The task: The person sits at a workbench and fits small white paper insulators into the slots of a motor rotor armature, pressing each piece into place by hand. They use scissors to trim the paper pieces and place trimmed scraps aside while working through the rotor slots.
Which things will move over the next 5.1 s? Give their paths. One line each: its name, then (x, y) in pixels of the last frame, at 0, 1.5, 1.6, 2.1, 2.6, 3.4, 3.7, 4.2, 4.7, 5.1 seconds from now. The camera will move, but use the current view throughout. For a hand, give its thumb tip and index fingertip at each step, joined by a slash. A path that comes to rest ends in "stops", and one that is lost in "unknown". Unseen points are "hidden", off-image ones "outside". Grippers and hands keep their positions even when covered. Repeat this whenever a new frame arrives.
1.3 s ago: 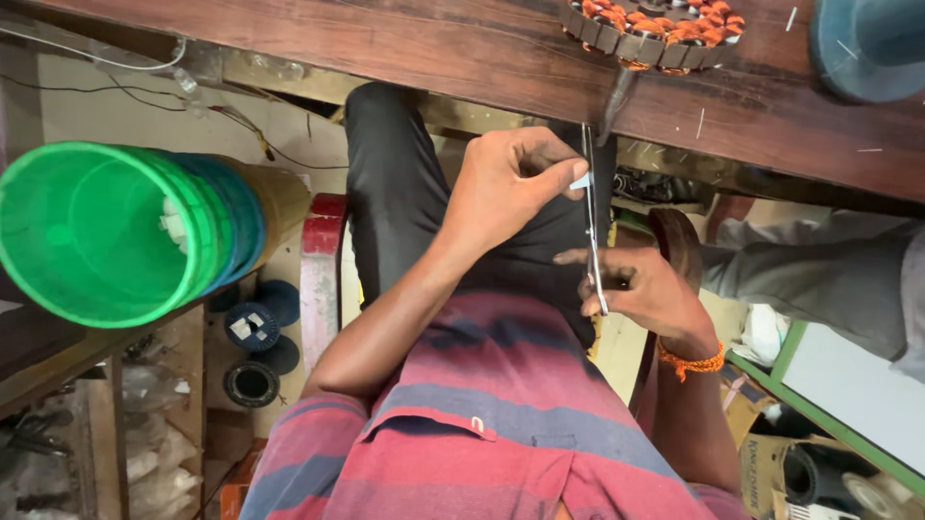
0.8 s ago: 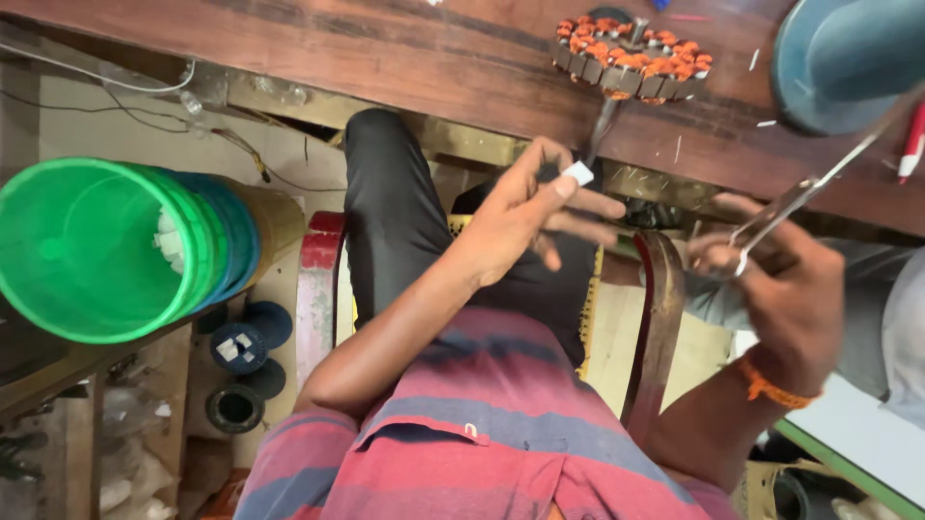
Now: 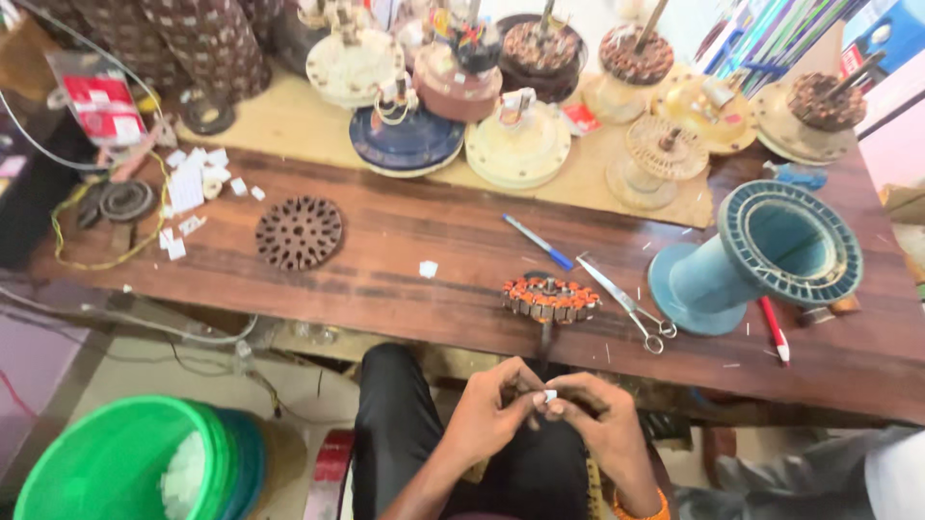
small white paper insulator: (549, 396) (549, 393) (558, 400) (541, 396) (548, 384) (534, 394) (521, 394) (528, 403) (535, 392) (552, 404)
left hand: (541, 396)/(537, 395) (535, 396)/(534, 391) (546, 399)/(543, 392) (534, 403)/(530, 397) (540, 393)/(542, 379) (522, 393)/(523, 381) (527, 386)/(522, 381) (528, 397)/(529, 391) (527, 393)/(526, 396) (536, 408)/(537, 401)
right hand: (555, 404)/(551, 387) (579, 409)/(577, 385) (558, 408)/(563, 393) (548, 403)/(548, 391) (550, 389)/(554, 386) (539, 404)/(554, 386) (529, 407)/(535, 395) (536, 420)/(540, 410) (546, 400)/(548, 387) (579, 424)/(593, 363)

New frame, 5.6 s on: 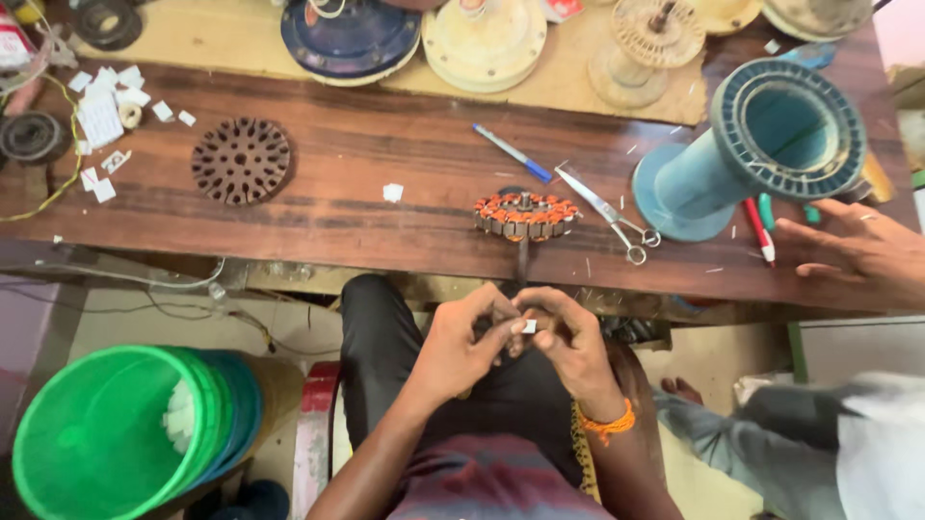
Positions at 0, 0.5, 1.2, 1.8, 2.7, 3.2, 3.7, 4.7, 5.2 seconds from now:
copper-wound rotor armature with shaft: (526, 215) (526, 215) (526, 215) (526, 215) (526, 215) (526, 215) (526, 215) (536, 199) (534, 200)
small white paper insulator: (529, 326) (503, 333) (514, 343) (522, 350) (556, 340) (580, 330) (595, 320) (652, 310) (630, 285)
left hand: (518, 322)/(511, 324) (499, 342)/(497, 327) (487, 338)/(475, 339) (409, 460)/(394, 448) unknown
right hand: (538, 335)/(527, 302) (512, 331)/(510, 329) (493, 335)/(492, 331) (524, 351)/(525, 352) (556, 339)/(552, 332) (579, 336)/(574, 327) (595, 327)/(594, 318) (653, 315)/(656, 308) (632, 286)/(640, 275)

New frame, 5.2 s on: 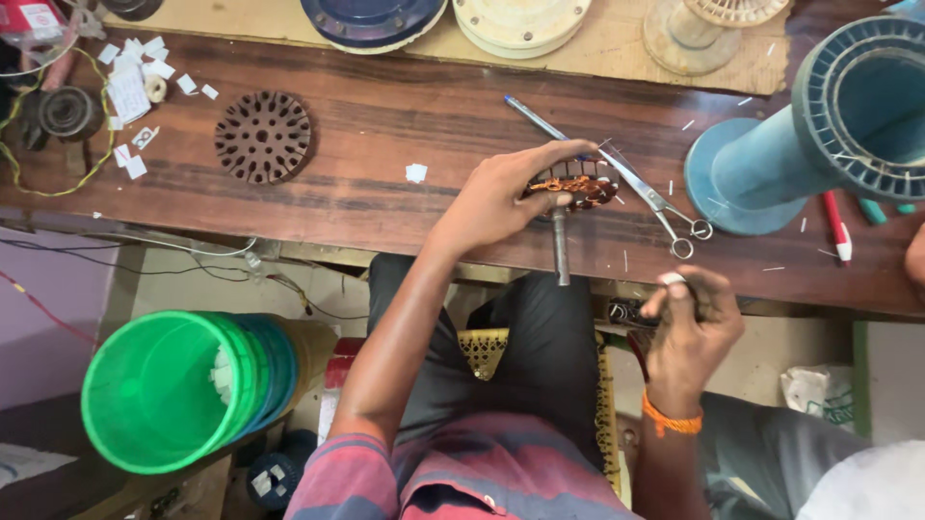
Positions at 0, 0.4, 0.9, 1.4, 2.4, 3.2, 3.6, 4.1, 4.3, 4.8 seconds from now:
copper-wound rotor armature with shaft: (568, 186) (561, 177) (569, 177) (571, 185) (569, 180) (586, 186) (594, 178) stops
small white paper insulator: (672, 279) (579, 200) (588, 198) (610, 197) (596, 186) (595, 194) (604, 188) stops
left hand: (568, 202)/(588, 134) (564, 195)/(581, 138) (571, 193)/(588, 131) (576, 194)/(592, 147) (586, 194)/(591, 140) (583, 204)/(594, 166) (596, 195)/(602, 163) stops
right hand: (674, 280)/(684, 269) (594, 203)/(601, 195) (589, 197)/(602, 193) (607, 190)/(620, 188) (611, 190)/(613, 178) (615, 211)/(601, 197) (630, 200)/(612, 187) stops

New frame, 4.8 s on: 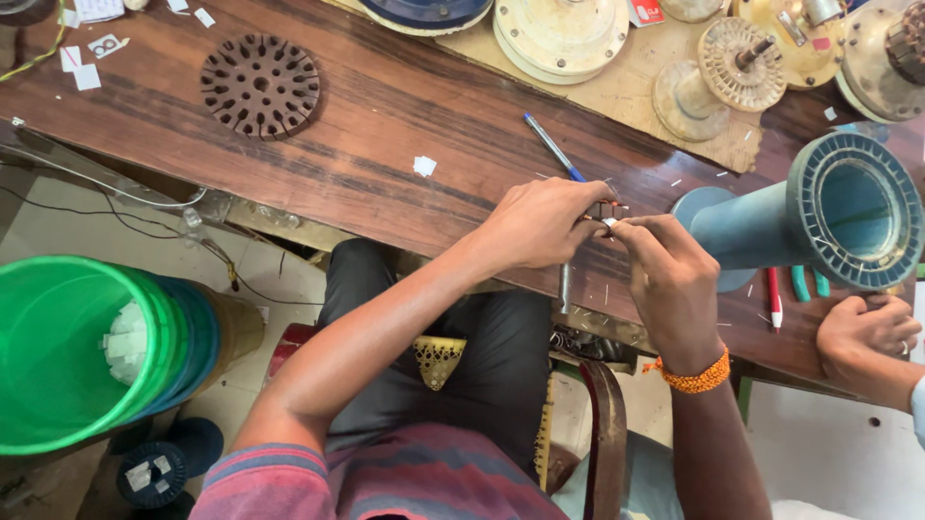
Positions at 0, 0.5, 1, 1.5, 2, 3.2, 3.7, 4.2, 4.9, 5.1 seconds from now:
copper-wound rotor armature with shaft: (593, 212) (600, 211) (588, 214) (574, 238) (575, 233) (583, 246) (583, 247) (582, 247) (584, 225) (587, 226)
small white paper insulator: (610, 222) (613, 220) (598, 221) (587, 250) (583, 246) (580, 253) (584, 251) (579, 252) hidden hidden
left hand: (599, 228)/(607, 204) (603, 226)/(607, 201) (584, 240)/(598, 204) (579, 265)/(585, 213) (582, 257)/(568, 218) (579, 263)/(565, 228) (570, 273)/(580, 231) (567, 271)/(585, 227) (538, 249)/(563, 212) (549, 251)/(575, 213)
right hand: (628, 238)/(617, 223) (619, 237)/(617, 221) (601, 231)/(608, 223) (580, 254)/(602, 218) (582, 254)/(596, 213) (593, 260)/(596, 231) (594, 259)/(600, 226) (591, 260)/(597, 230) (641, 267)/(637, 239) (669, 279)/(663, 270)

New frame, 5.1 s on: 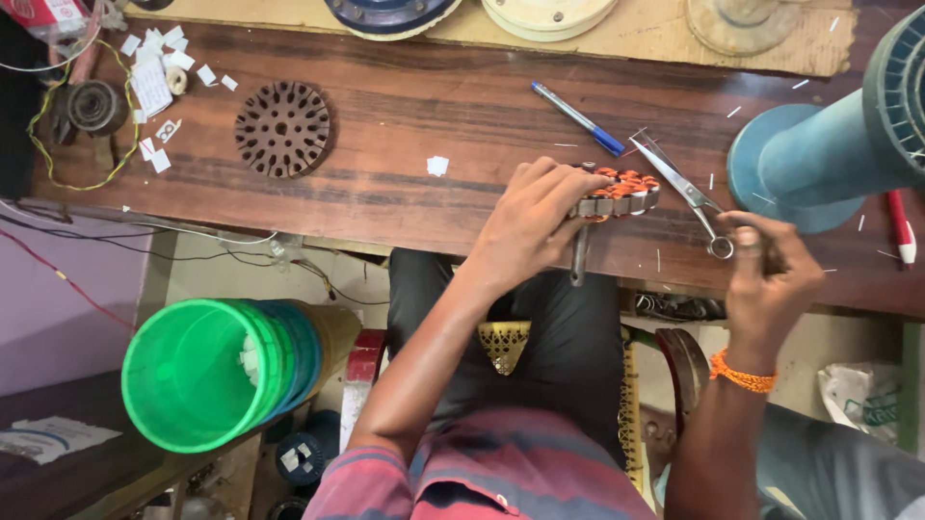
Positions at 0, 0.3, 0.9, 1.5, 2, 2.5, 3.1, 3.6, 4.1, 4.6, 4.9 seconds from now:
steel scissors: (689, 194) (689, 194) (674, 209) (682, 239) (745, 350) (571, 346) (570, 341) (761, 291) (711, 194) stops
small white paper insulator: hidden hidden (462, 175) (451, 245) (531, 288) (575, 298) (564, 300) (581, 314) (582, 332) (578, 328) (587, 341)
left hand: (583, 225)/(600, 180) (593, 224)/(614, 180) (480, 214)/(460, 175) (445, 251)/(442, 240) (518, 283)/(525, 274) (566, 292)/(569, 282) (557, 290)/(561, 288) (568, 314)/(568, 310) (571, 331)/(574, 326) (564, 330)/(567, 325) (576, 341)/(581, 338)
right hand: (744, 227)/(736, 216) (745, 235)/(743, 225) (742, 238)/(742, 229) (729, 285)/(759, 249) (685, 368)/(691, 323) (585, 431)/(562, 372) (590, 410)/(566, 372) (742, 336)/(739, 305) (714, 270)/(703, 255) (585, 336)/(588, 321) (592, 348)/(596, 339)

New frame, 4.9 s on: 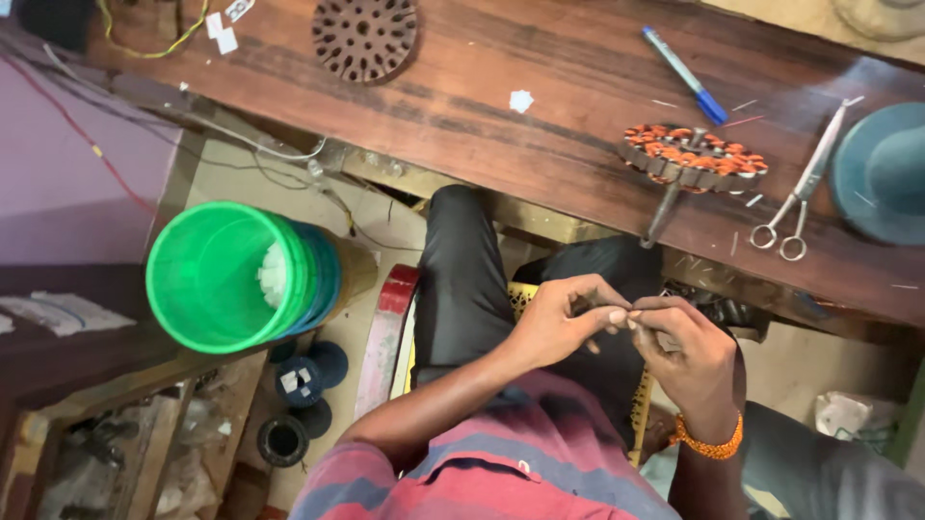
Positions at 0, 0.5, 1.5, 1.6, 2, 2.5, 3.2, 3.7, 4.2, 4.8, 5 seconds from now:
copper-wound rotor armature with shaft: (692, 159) (692, 159) (692, 159) (692, 159) (692, 159) (692, 159) (692, 159) (692, 159) (692, 159) (705, 156) (710, 147)
small white paper insulator: (630, 315) (618, 296) hidden hidden hidden (607, 283) (605, 293) hidden hidden (801, 345) (870, 351)
left hand: (619, 313)/(623, 312) (604, 294)/(604, 292) (598, 281)/(609, 262) (594, 281)/(603, 265) (602, 290)/(607, 285) (595, 287)/(592, 283) (599, 320)/(607, 291) (604, 321)/(596, 311) (655, 297)/(680, 225) (689, 181)/(748, 79) (697, 173)/(762, 49)
right hand: (634, 323)/(642, 314) (625, 300)/(628, 287) (617, 276)/(632, 263) (613, 276)/(627, 265) (610, 299)/(622, 292) (612, 283)/(612, 272) (612, 294)/(617, 290) (613, 312)/(614, 307) (848, 477)/(852, 472) (807, 344)/(803, 344) (861, 345)/(862, 348)

